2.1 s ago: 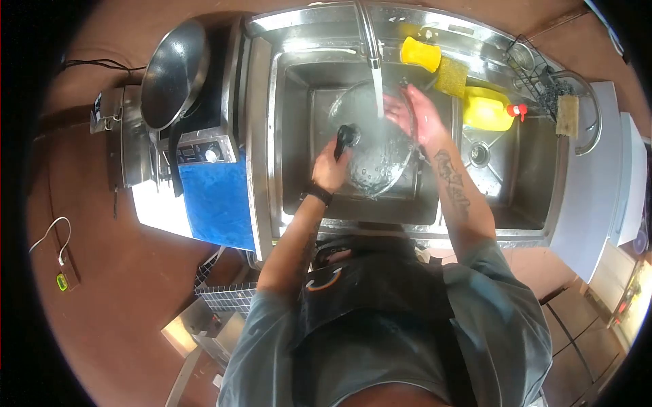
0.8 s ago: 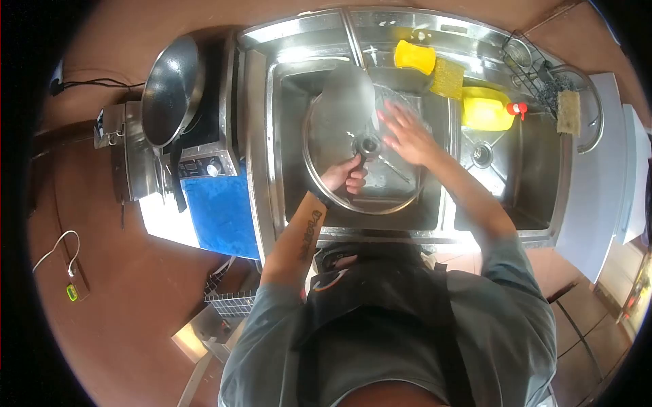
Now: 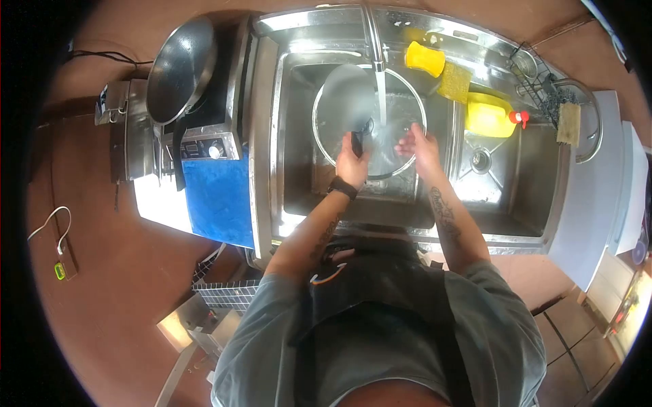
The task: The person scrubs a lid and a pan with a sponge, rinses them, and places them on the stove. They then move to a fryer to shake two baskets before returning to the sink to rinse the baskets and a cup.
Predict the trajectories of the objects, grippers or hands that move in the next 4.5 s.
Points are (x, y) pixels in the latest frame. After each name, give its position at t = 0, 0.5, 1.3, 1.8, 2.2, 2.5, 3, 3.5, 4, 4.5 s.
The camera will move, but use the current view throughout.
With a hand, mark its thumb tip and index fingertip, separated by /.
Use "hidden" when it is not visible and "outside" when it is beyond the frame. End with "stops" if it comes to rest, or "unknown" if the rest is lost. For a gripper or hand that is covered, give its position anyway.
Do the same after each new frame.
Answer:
glass lid with black handle: (369, 122) (347, 148) (361, 158) (293, 158) (270, 168) (180, 118) (163, 85) (146, 97) (155, 104) (176, 83)
steel wok with black handle: (181, 71) (181, 71) (181, 71) (181, 71) (181, 71) (181, 71) (181, 71) (181, 71) (177, 86) (182, 84)
left hand: (368, 150)/(349, 129) (341, 178)/(337, 153) (336, 183)/(334, 158) (307, 190)/(306, 185) (262, 198)/(248, 152) (159, 139)/(150, 104) (153, 85)/(150, 79) (161, 105)/(141, 90) (171, 181)/(182, 164) (284, 287)/(276, 283)
right hand: (412, 124)/(408, 131) (395, 123)/(396, 122) (428, 92)/(422, 87) (446, 170)/(443, 167) (436, 190)/(436, 184) (433, 208)/(435, 202) (421, 239)/(428, 234) (410, 236)/(418, 230) (384, 228)/(394, 214) (369, 208)/(365, 188)

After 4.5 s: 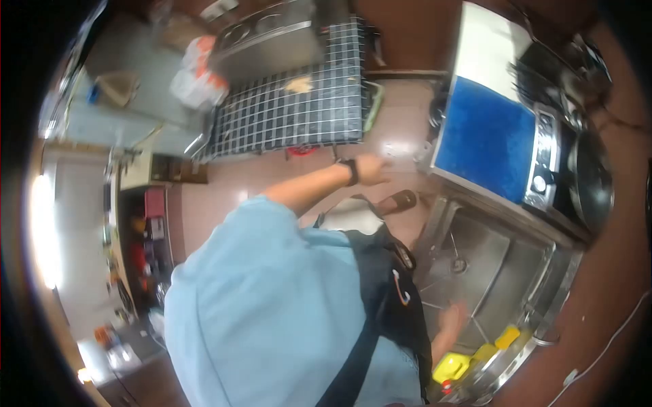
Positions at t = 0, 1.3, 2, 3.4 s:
mesh strainer basket with wooden handle: (269, 22) (269, 22) (269, 22) (231, 27)
steel strainer basket with handle: hidden (209, 46) (253, 19) (202, 9)
left hand: (387, 183)/(386, 167) (222, 216)/(225, 214) (209, 32)/(204, 27) (175, 23)/(176, 22)
right hand: (447, 297)/(457, 292) (265, 144)/(270, 122) outside outside

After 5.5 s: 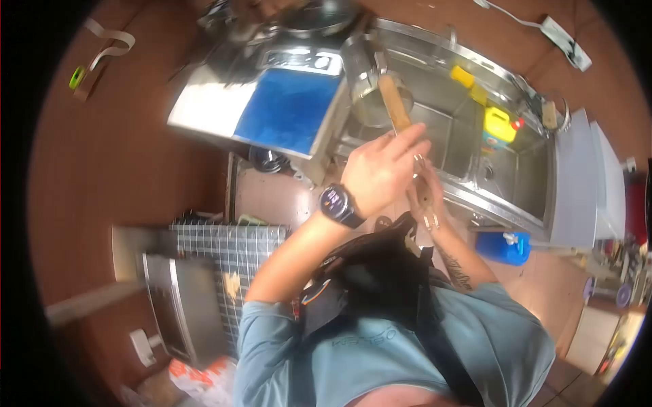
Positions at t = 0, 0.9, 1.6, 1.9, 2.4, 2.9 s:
mesh strainer basket with wooden handle: (375, 102) (414, 89) (422, 100) (417, 87) (435, 97) (439, 98)
steel strainer basket with handle: (400, 105) (439, 84) (410, 93) stops
left hand: (411, 156)/(420, 140) (426, 103)/(433, 115) (436, 110)/(437, 115) (426, 107)/(428, 118) (431, 123)/(427, 127) (423, 114)/(421, 117)
right hand: (406, 181)/(409, 167) (433, 113)/(435, 106) (446, 67)/(448, 57) (447, 78)/(445, 76) (474, 96)/(476, 86) (482, 95)/(483, 91)

